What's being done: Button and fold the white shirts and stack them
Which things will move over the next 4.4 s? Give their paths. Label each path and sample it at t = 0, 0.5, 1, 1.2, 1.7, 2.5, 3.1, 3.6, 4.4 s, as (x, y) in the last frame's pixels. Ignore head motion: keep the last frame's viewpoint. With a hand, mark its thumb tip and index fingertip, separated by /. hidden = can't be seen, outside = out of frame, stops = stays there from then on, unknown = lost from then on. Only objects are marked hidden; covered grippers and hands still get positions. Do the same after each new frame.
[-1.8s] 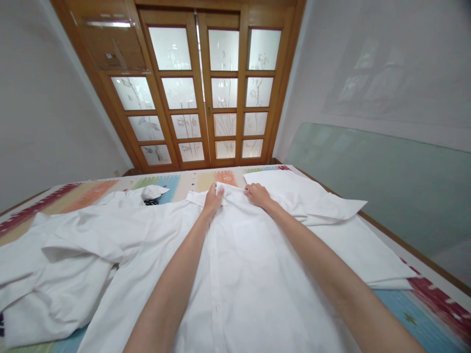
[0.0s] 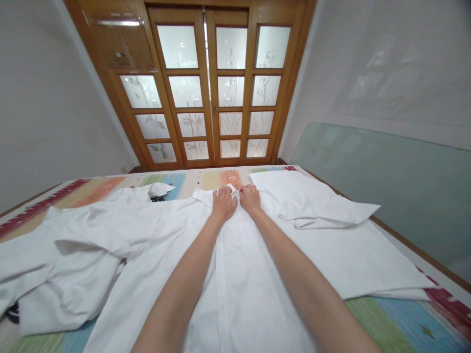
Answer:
left hand: (235, 198)/(234, 192) (226, 189)/(231, 188) (227, 193)/(233, 189) (228, 192)/(229, 182) (212, 185)/(214, 180) (207, 211)/(209, 209) (211, 209)/(212, 207) (213, 202)/(215, 205) (213, 198)/(214, 198)
right hand: (241, 192)/(240, 192) (241, 192)/(240, 191) (244, 189)/(243, 189) (239, 191)/(238, 190) (232, 193)/(233, 192) (218, 198)/(214, 195) (216, 200)/(217, 197) (221, 199)/(220, 192) (217, 197)/(215, 200)

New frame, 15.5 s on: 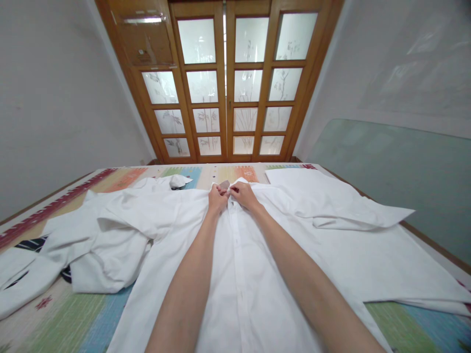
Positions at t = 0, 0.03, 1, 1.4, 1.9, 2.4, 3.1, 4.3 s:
left hand: (229, 194)/(221, 190) (229, 194)/(221, 190) (229, 187)/(228, 189) (229, 187)/(227, 189) (231, 189)/(225, 189) (229, 191)/(229, 189) (230, 194)/(230, 188) (228, 193)/(227, 189)

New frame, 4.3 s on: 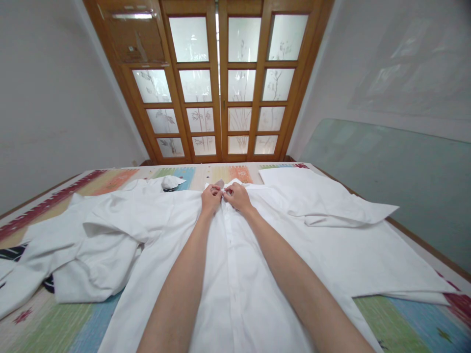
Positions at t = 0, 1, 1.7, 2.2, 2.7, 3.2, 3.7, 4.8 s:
left hand: (222, 193)/(220, 190) (222, 192)/(220, 191) (216, 194)/(218, 188) (214, 193)/(217, 192) (216, 198)/(221, 199) (218, 197)/(213, 188) (215, 196)/(211, 188) (199, 190)/(196, 192)
right hand: (224, 193)/(224, 194) (224, 195)/(224, 197) (228, 191)/(229, 193) (224, 193)/(227, 194) (226, 193)/(226, 195) (227, 195)/(229, 194) (231, 195)/(231, 196) (252, 189)/(254, 184)

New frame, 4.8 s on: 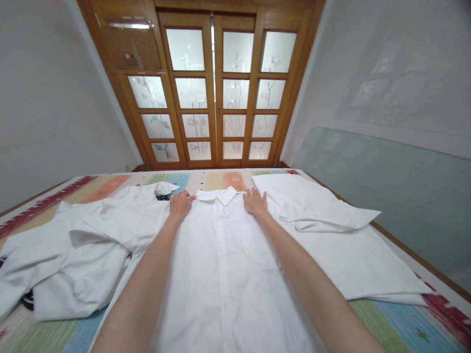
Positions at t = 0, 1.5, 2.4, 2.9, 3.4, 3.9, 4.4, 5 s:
left hand: (193, 196)/(190, 198) (192, 198)/(190, 199) (197, 194)/(194, 198) (196, 194)/(197, 195) (196, 194)/(198, 197) (199, 191)/(199, 189) (202, 195)/(199, 196) (198, 192)/(197, 195)
right hand: (245, 195)/(247, 190) (232, 192)/(235, 193) (235, 188)/(236, 189) (235, 190)/(236, 188) (238, 185)/(235, 187) (235, 189)/(237, 188) (236, 190)/(234, 188) (236, 192)/(235, 193)

